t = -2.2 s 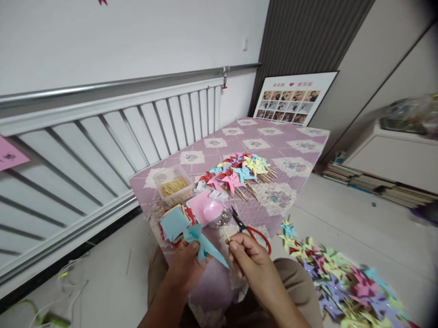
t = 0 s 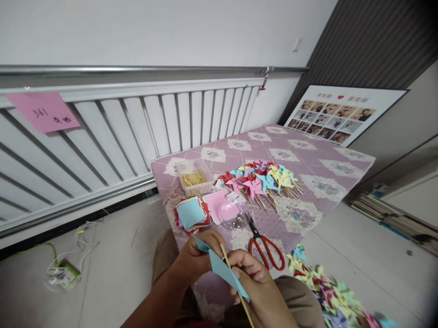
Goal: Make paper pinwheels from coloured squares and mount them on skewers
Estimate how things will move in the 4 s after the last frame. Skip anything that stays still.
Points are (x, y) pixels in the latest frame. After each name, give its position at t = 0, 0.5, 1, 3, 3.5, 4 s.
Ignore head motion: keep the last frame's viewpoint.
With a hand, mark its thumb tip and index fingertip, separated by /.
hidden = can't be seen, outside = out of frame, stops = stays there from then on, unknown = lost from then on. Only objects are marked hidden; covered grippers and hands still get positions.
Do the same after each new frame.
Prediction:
light blue paper pinwheel: (220, 265) (223, 261) (234, 250) hidden hidden (241, 241)
wooden skewer: (237, 286) (239, 281) (248, 284) hidden hidden (252, 274)
left hand: (220, 261)/(223, 263) (223, 257)/(221, 258) (231, 247)/(228, 247) unknown
right hand: (225, 263)/(225, 269) (228, 259)/(229, 266) (233, 259)/(234, 257) unknown

